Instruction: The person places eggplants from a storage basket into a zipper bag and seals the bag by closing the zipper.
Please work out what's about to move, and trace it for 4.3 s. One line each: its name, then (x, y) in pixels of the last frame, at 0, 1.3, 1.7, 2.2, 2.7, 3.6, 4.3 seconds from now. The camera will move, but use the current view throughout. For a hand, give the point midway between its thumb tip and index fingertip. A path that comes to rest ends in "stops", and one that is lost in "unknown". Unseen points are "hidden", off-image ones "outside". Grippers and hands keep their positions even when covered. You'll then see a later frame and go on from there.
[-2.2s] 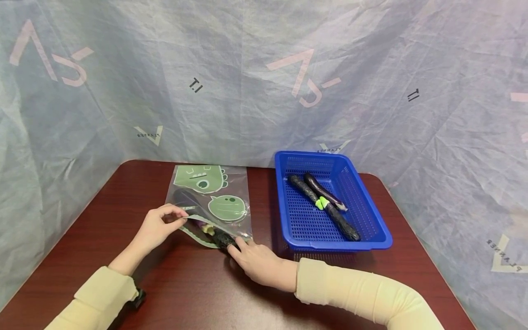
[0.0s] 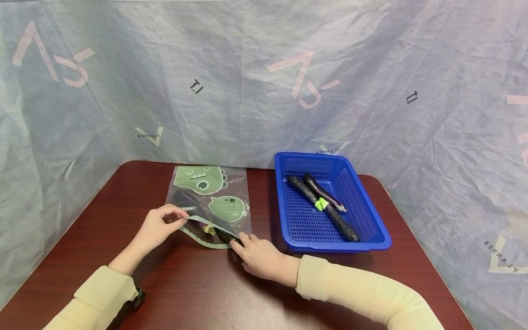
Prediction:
dark eggplant with bright green stem: (226, 237) (225, 231) (218, 223) (218, 225) (217, 225) (209, 213) (209, 211)
right hand: (238, 252) (240, 244) (233, 240) (235, 242) (235, 243) (225, 238) (225, 242)

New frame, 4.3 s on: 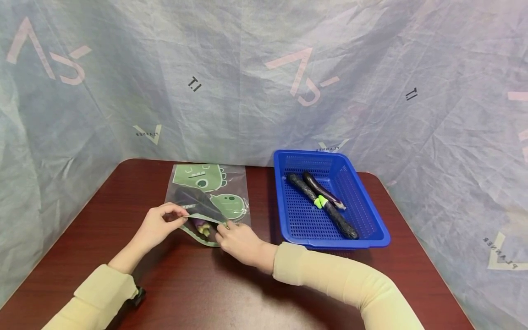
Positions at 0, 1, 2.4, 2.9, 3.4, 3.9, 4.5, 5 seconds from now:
right hand: (224, 241) (237, 229) (286, 181) (296, 174) (305, 175) (314, 179) (321, 185) (322, 189)

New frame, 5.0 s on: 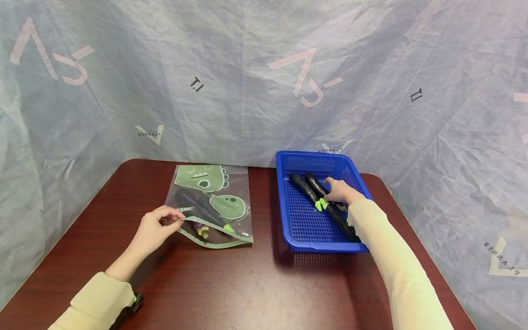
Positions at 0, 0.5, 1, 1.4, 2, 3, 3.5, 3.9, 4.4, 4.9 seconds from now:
glossy curved purple eggplant: (325, 192) (324, 192) (323, 193) (322, 193) (321, 189) (317, 181) (311, 180) (302, 184) (288, 186) (273, 196)
right hand: (325, 191) (324, 192) (323, 193) (324, 192) (321, 189) (317, 179) (310, 178) (301, 181) (289, 185) (273, 195)

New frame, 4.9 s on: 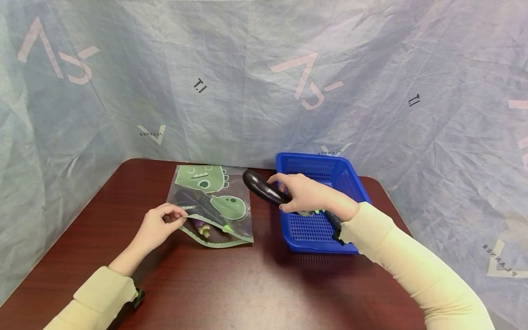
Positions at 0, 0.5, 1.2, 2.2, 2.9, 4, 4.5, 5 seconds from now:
glossy curved purple eggplant: (275, 196) (259, 213) (250, 235) (245, 242) (243, 247) (233, 241) (230, 239) (227, 238)
right hand: (274, 195) (260, 213) (251, 236) (251, 243) (248, 246) (233, 246) (228, 237) (228, 244)

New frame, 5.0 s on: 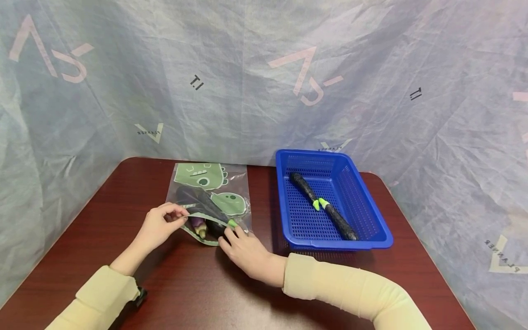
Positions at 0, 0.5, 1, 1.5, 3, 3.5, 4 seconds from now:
glossy curved purple eggplant: (227, 237) (228, 236) (226, 235) (219, 225) (220, 226) (219, 222) (213, 216)
right hand: (227, 243) (238, 248) (234, 246) (228, 239) (240, 248) (237, 247) (229, 240)

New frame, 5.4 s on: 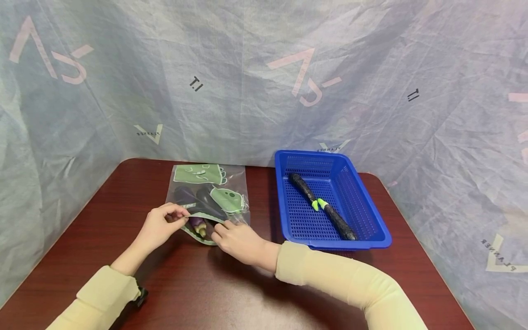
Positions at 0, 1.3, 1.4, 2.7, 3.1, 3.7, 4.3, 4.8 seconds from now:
right hand: (222, 237) (258, 202) (259, 201) (291, 176) (293, 178) (299, 180) (300, 181) (303, 184)

